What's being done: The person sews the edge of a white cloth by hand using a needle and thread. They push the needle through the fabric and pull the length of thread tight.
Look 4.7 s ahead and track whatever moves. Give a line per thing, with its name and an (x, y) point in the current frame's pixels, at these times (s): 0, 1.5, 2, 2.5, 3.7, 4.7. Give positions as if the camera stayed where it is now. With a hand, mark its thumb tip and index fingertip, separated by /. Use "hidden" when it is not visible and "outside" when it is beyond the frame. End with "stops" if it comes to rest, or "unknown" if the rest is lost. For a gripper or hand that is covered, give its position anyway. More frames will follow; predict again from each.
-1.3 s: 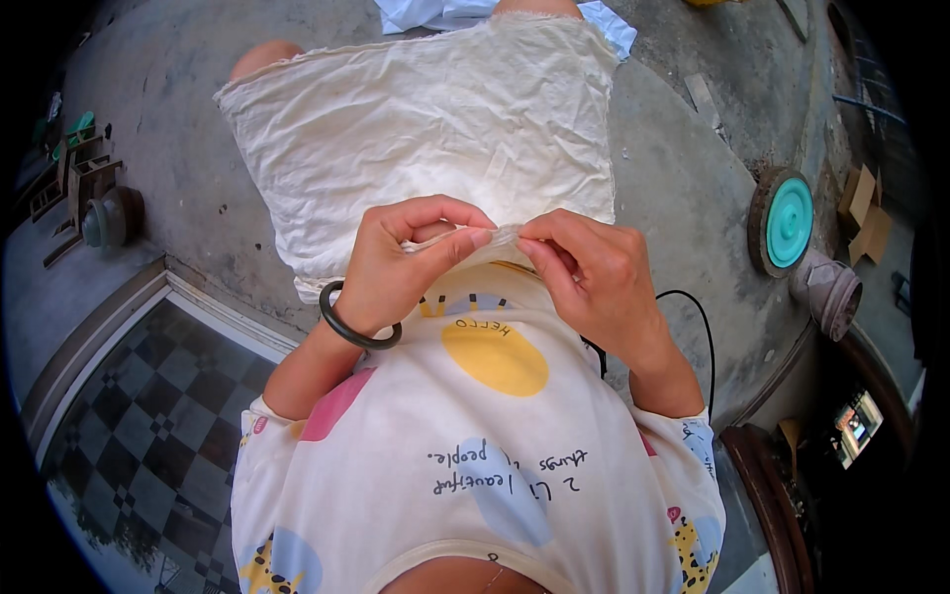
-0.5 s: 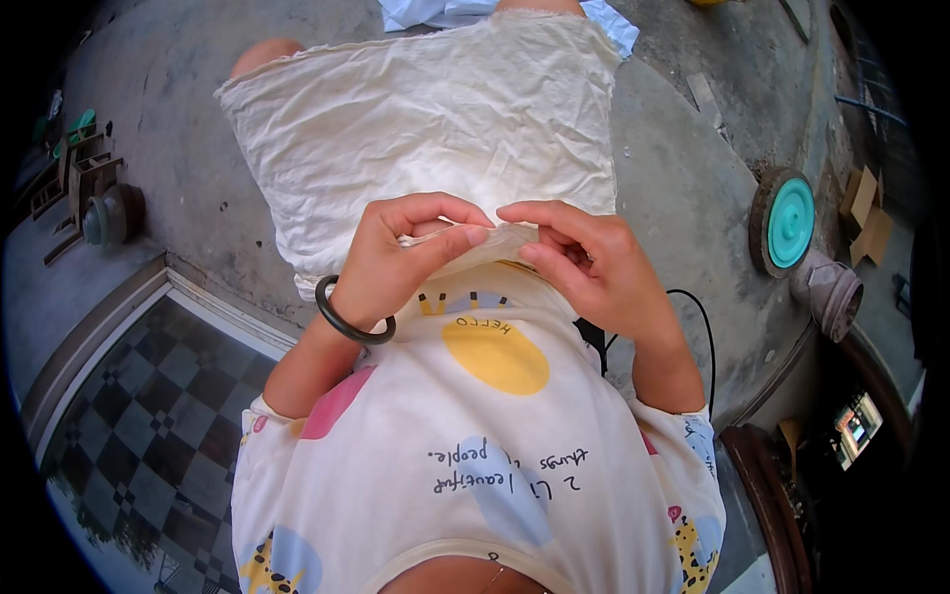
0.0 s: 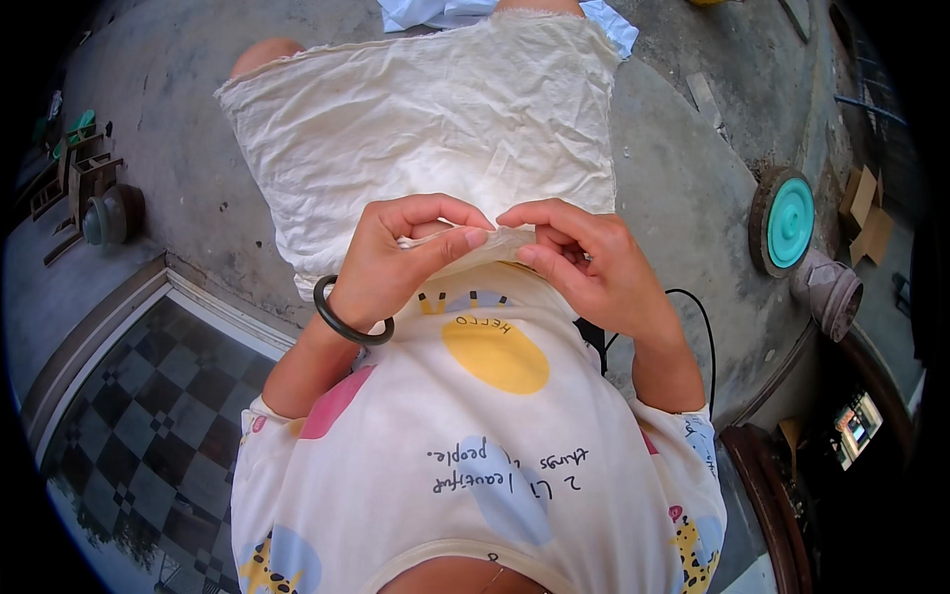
sewing needle with white thread: (499, 227) (496, 236) (498, 243) (501, 239) (504, 233) (503, 250)
left hand: (476, 233)/(482, 226) (472, 230)/(479, 229) (480, 235)/(485, 233) (481, 233)/(485, 231) (481, 239)/(482, 233) (484, 246)/(486, 245)
right hand: (526, 251)/(513, 221) (521, 250)/(512, 238) (519, 254)/(509, 242) (516, 248)/(516, 244) (522, 237)/(526, 233) (520, 255)/(515, 252)

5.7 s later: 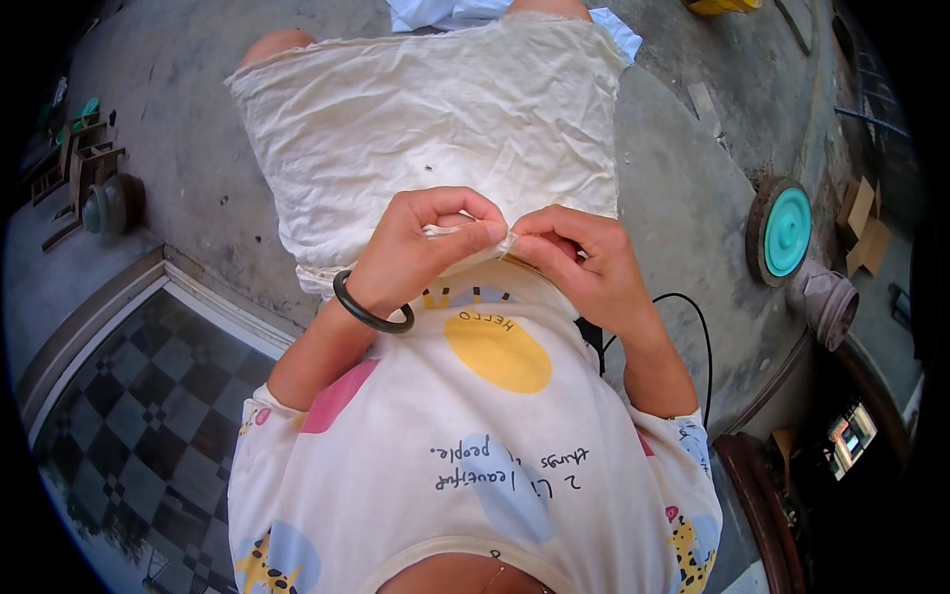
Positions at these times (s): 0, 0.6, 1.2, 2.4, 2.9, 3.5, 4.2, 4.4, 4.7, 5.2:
left hand: (494, 227)/(496, 230) (497, 228)/(496, 230) (491, 223)/(490, 224) (487, 227)/(486, 223) (490, 233)/(491, 232) (486, 235)/(484, 228) (484, 230)/(485, 227) (489, 234)/(488, 232) (489, 229)/(484, 229) (481, 227)/(479, 222)

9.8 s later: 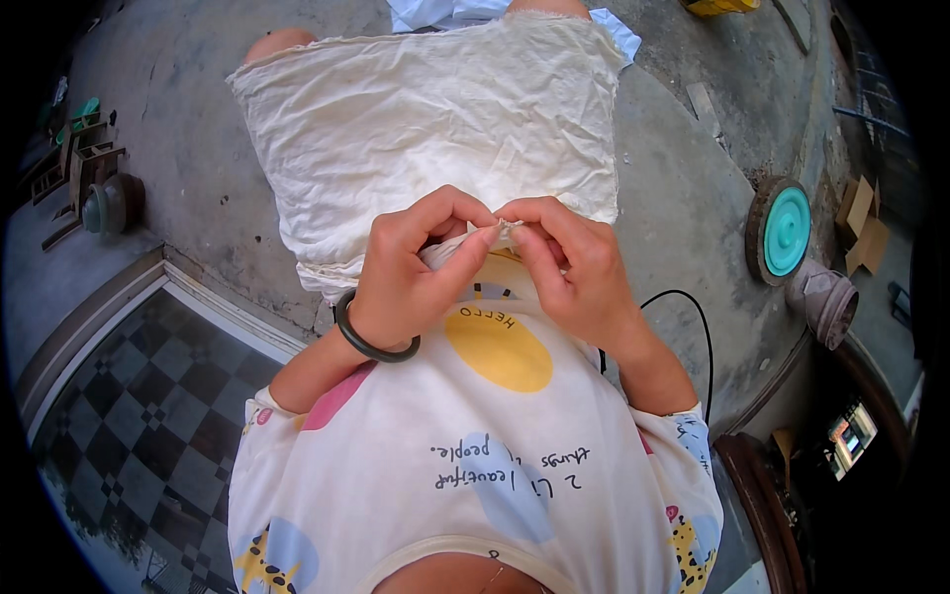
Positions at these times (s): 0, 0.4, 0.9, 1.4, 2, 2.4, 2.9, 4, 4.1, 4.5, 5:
right hand: (521, 231)/(510, 216) (527, 235)/(515, 230) (522, 242)/(514, 240) (521, 239)/(517, 237) (517, 240)/(515, 237) (517, 235)/(516, 233) (520, 234)/(520, 228) (517, 242)/(508, 239) stops

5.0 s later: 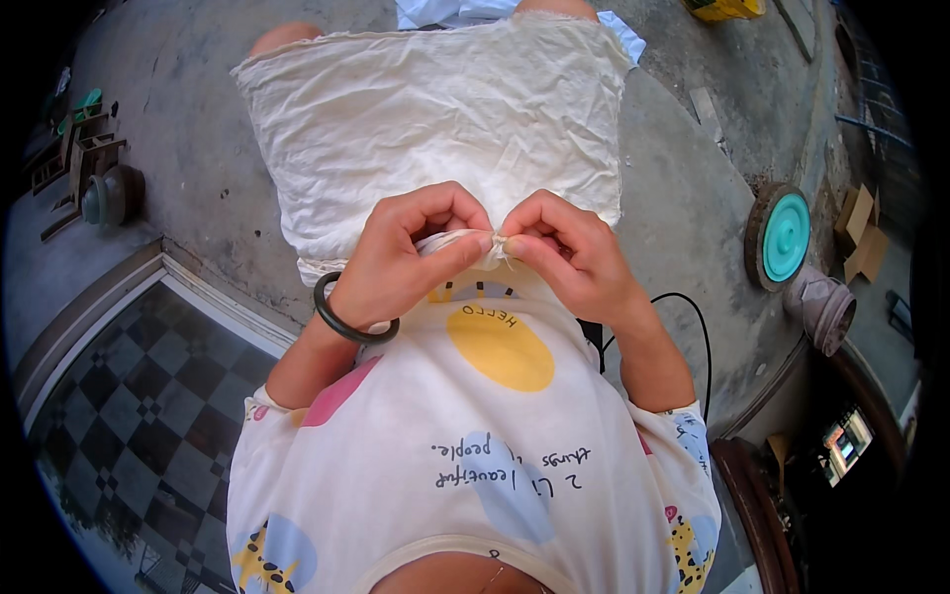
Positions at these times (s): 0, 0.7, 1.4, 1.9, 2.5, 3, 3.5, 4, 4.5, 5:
right hand: (515, 240)/(511, 237) (521, 233)/(512, 227) (526, 228)/(523, 220) (528, 226)/(525, 217) (529, 231)/(513, 220) (522, 241)/(515, 235) (526, 234)/(520, 227) (519, 224)/(510, 208) (530, 235)/(517, 226) (523, 241)/(516, 235)

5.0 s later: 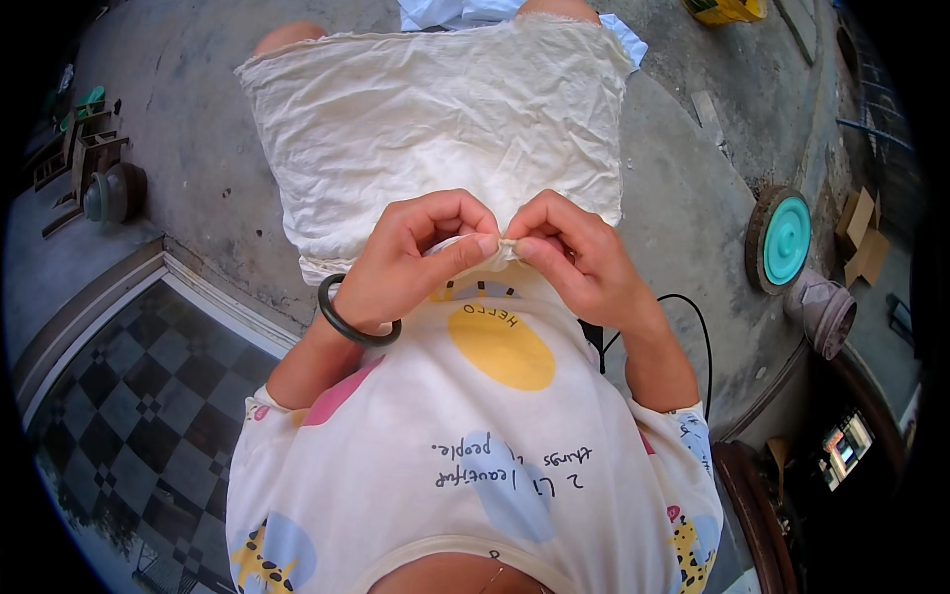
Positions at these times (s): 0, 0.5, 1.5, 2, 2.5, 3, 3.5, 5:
sewing needle with white thread: (505, 239) (506, 229) (511, 227) (508, 219) (497, 230) (496, 217) (501, 230) (865, 380)
left hand: (490, 238)/(490, 238) (489, 231)/(486, 229) (497, 226)/(499, 230) (484, 222)/(484, 227) (492, 228)/(497, 230) (463, 216)/(466, 219) (495, 225)/(499, 225) (386, 152)/(387, 152)
right hand: (522, 242)/(516, 236) (522, 233)/(511, 223) (527, 228)/(515, 208) (531, 225)/(529, 203) (512, 240)/(508, 230) (534, 235)/(544, 225) (515, 233)/(512, 222) (884, 399)/(882, 394)

